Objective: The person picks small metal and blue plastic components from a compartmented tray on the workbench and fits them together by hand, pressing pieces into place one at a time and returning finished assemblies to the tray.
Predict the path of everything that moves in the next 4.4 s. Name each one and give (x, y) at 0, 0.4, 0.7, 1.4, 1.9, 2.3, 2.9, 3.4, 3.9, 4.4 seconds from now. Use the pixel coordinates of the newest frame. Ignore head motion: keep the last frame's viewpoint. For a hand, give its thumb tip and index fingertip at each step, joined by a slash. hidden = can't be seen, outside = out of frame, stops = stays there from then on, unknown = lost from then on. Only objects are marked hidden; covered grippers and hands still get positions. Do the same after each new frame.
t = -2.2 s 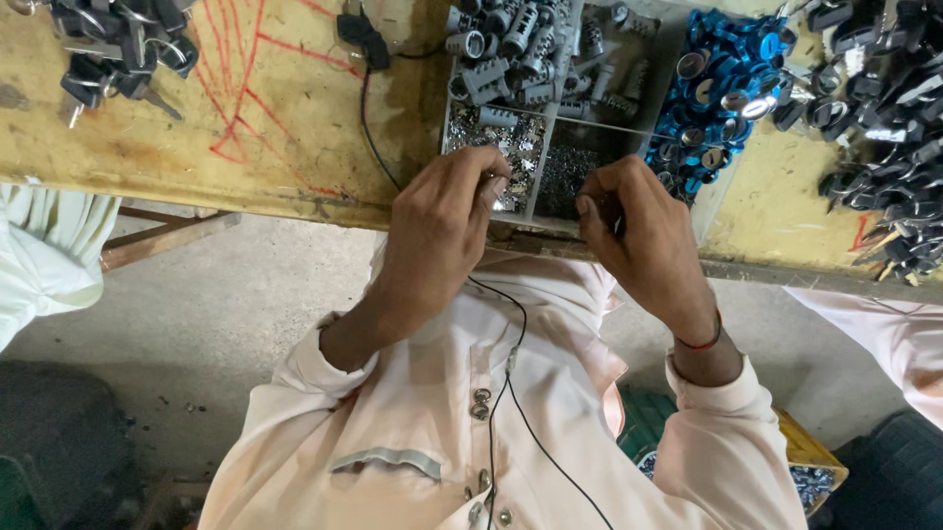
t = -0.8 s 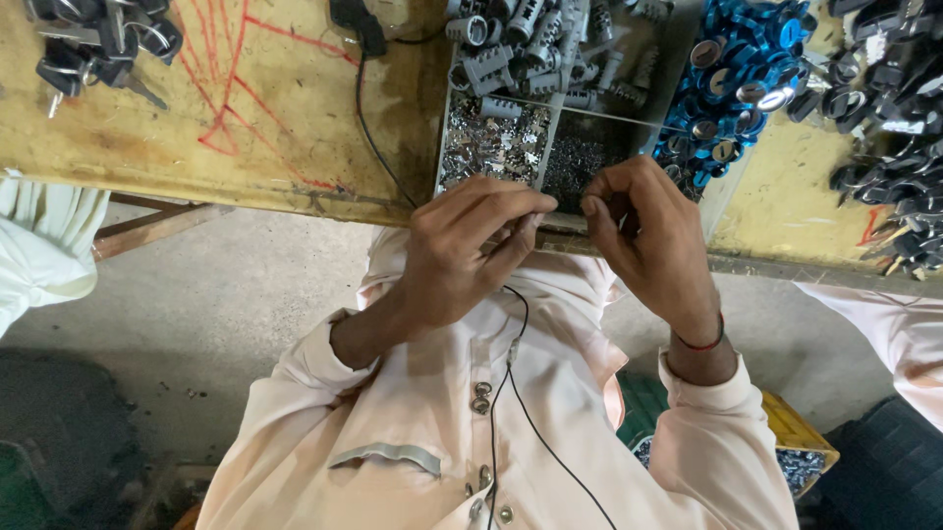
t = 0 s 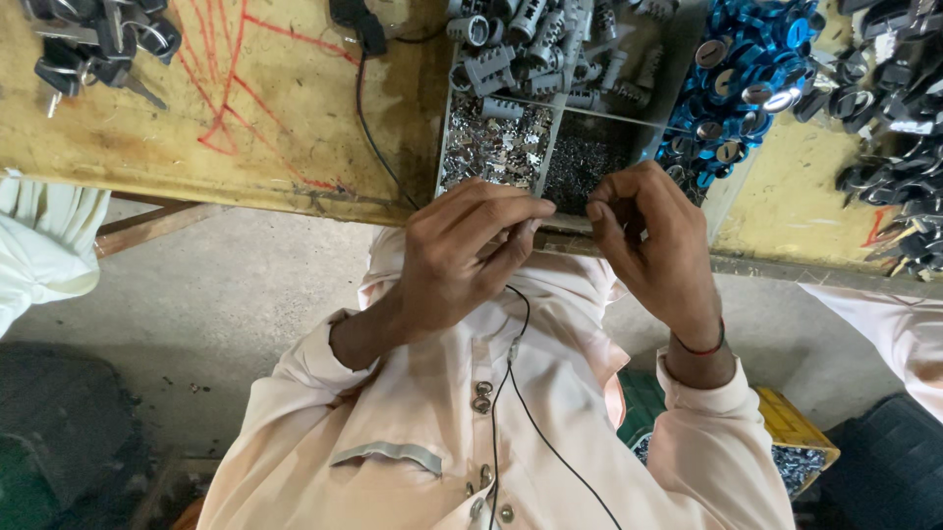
left hand: (534, 224)/(539, 207) (557, 229)/(561, 212) (557, 227)/(564, 211) (561, 229)/(569, 209) (561, 234)/(577, 215) (574, 244)/(587, 229) (579, 248)/(590, 219) (577, 243)/(591, 217) (574, 248)/(600, 234) (586, 241)/(590, 221)
right hand: (596, 205)/(608, 199) (595, 229)/(596, 226) (594, 230)/(593, 226) (589, 228)/(587, 222) (589, 225)/(585, 221) (606, 233)/(589, 234) (616, 235)/(604, 227) (618, 237)/(608, 234) (612, 235)/(607, 225) (656, 220)/(665, 219)

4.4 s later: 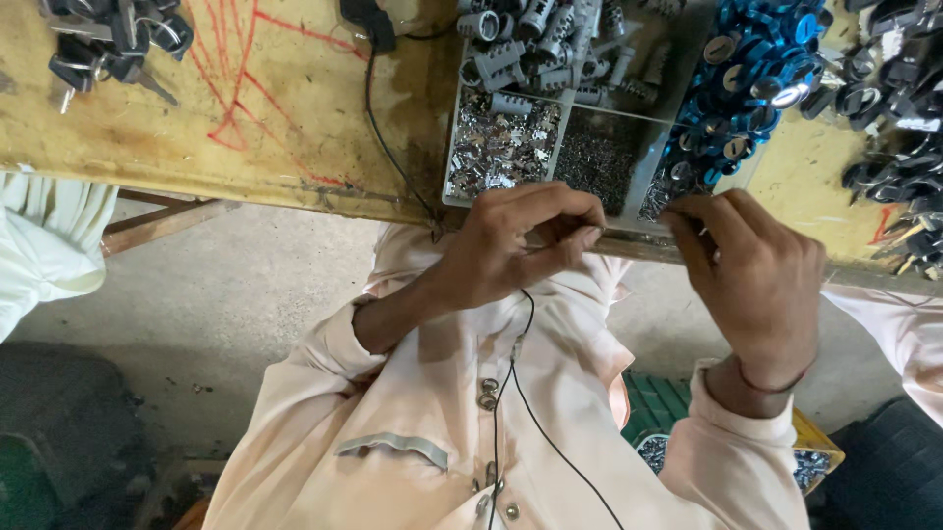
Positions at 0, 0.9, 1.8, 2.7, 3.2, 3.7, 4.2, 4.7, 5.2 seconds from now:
grey metal lock cylinder: hidden hidden hidden hidden (598, 233) hidden hidden hidden (614, 242)
blue round lock cap: hidden hidden hidden hidden hidden hidden (707, 187) (692, 226) (630, 247)
left hand: (593, 238)/(597, 218) (600, 245)/(601, 230) (582, 253)/(590, 237) (578, 231)/(589, 224) (590, 244)/(580, 235) (598, 274)/(600, 232) (587, 242)/(590, 225) (579, 257)/(613, 239) (582, 264)/(594, 254)
right hand: (661, 218)/(671, 217) (695, 201)/(708, 201) (595, 247)/(608, 241) (630, 190)/(647, 157) (620, 232)/(614, 219) (616, 257)/(626, 225) (708, 193)/(713, 179) (695, 227)/(694, 202) (644, 255)/(639, 231)

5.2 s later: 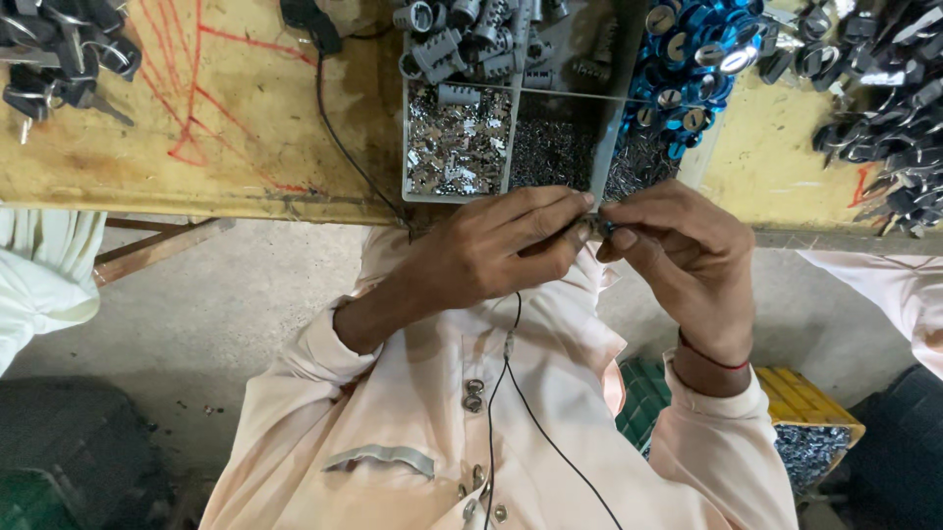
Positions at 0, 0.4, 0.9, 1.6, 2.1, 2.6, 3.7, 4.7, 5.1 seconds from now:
grey metal lock cylinder: (588, 224) hidden hidden hidden hidden hidden hidden (859, 150) (732, 133)
blue round lock cap: (606, 228) (587, 236) (593, 232) (582, 206) (576, 210) (580, 208) (597, 217) (849, 175) (737, 146)
black-headed keys on a ring: hidden hidden hidden hidden (854, 128) (830, 122) (810, 190) (837, 199) (736, 173)
left hand: (558, 250)/(569, 237) (560, 261)/(579, 241) (579, 240)/(596, 209) (575, 217)/(586, 187) (570, 219)/(579, 192) (572, 220)/(580, 191) (570, 226)/(604, 195) (571, 227)/(573, 172) (475, 166)/(465, 166)
right hand: (621, 235)/(613, 212) (601, 237)/(616, 216) (765, 151)/(781, 122) (791, 105)/(809, 91) (898, 127)/(879, 126) (859, 125)/(860, 121) (834, 185)/(813, 182) (749, 194)/(791, 147) (584, 188)/(592, 178)

